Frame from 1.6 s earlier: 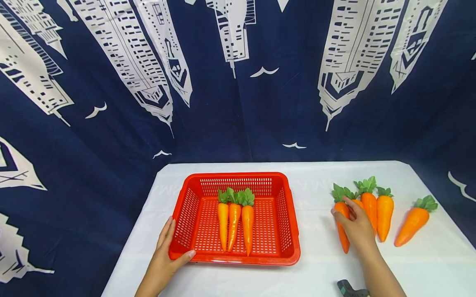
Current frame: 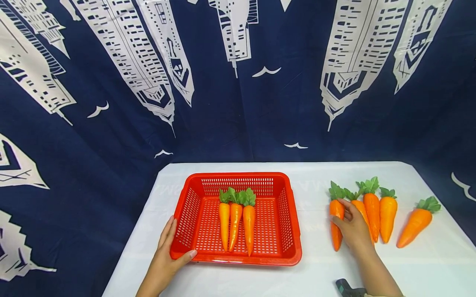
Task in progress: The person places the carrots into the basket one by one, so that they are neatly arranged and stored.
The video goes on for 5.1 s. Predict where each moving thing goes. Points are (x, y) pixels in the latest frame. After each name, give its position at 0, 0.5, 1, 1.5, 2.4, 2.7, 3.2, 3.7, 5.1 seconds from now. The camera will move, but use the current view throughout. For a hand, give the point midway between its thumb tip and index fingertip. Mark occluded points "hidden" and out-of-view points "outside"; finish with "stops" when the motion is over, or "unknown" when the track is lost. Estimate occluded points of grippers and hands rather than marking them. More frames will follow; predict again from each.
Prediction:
orange toy carrot with green leaves: (336, 217) (332, 208) (323, 198) (315, 185) (286, 173) (273, 171) (257, 176) (244, 186) (239, 222)
right hand: (340, 208) (337, 198) (329, 185) (323, 172) (290, 160) (277, 161) (260, 164) (246, 178) (242, 212)

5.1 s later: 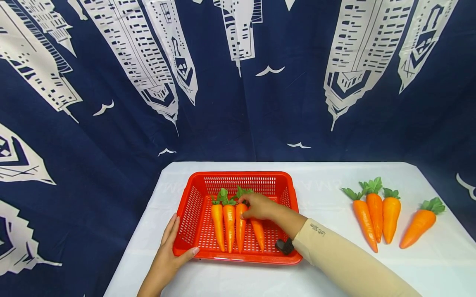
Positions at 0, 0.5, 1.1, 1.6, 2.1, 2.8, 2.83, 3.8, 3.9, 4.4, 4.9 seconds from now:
orange toy carrot with green leaves: (363, 218) (363, 218) (363, 218) (363, 218) (363, 218) (363, 218) (363, 218) (363, 218) (360, 216) (360, 216) (349, 214)
right hand: (245, 211) (243, 206) (244, 185) (257, 174) (282, 169) (320, 180) (321, 180) (365, 199) (368, 200) (367, 204) (354, 207)

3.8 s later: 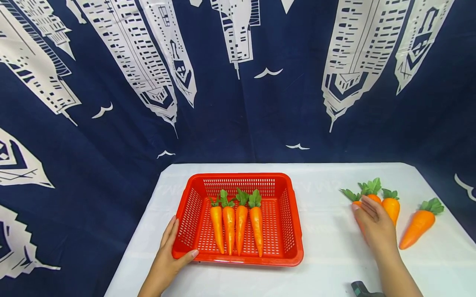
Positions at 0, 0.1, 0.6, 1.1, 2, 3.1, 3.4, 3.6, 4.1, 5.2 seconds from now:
orange toy carrot with green leaves: (359, 216) (359, 217) (359, 217) (347, 215) (342, 213) (326, 196) (319, 188) (312, 183) (290, 177) (250, 181)
right hand: (364, 200) (367, 200) (366, 204) (353, 208) (347, 203) (332, 184) (323, 177) (316, 172) (293, 168) (253, 172)

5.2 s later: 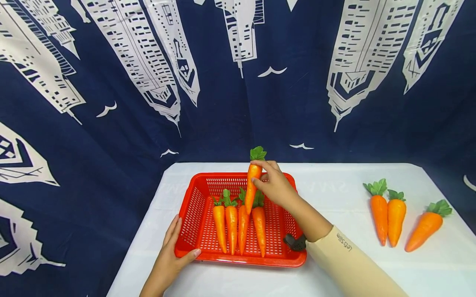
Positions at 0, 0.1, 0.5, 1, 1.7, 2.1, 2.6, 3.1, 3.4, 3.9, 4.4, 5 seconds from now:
orange toy carrot with green leaves: (253, 181) (250, 181) (241, 189) (237, 198) (236, 214) (236, 220) stops
right hand: (256, 171) (253, 173) (243, 180) (239, 190) (239, 207) (239, 213) (240, 197) (251, 181) (261, 173) (293, 159) (329, 159) (370, 168)

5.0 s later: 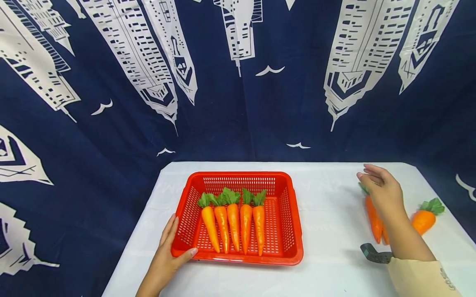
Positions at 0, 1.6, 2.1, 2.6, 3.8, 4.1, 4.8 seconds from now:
orange toy carrot with green leaves: (422, 221) (418, 223) (419, 223) (421, 218) (384, 191) (368, 184) (342, 176)
right hand: (366, 168) (431, 219) (432, 220) (436, 215) (395, 181) (377, 173) (347, 165)

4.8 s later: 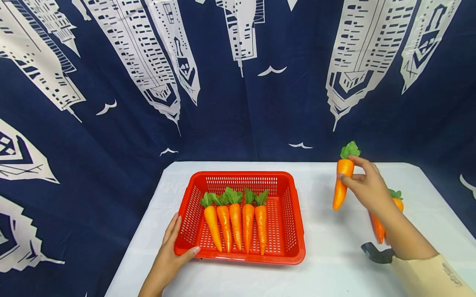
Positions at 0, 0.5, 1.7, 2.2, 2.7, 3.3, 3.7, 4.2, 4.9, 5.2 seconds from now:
orange toy carrot with green leaves: (344, 176) (325, 170) (270, 173) (250, 176) (244, 187) (242, 197) (241, 208) (242, 217) stops
right hand: (349, 165) (328, 161) (270, 163) (251, 168) (245, 180) (243, 191) (243, 202) (244, 212) (244, 198) (245, 190)

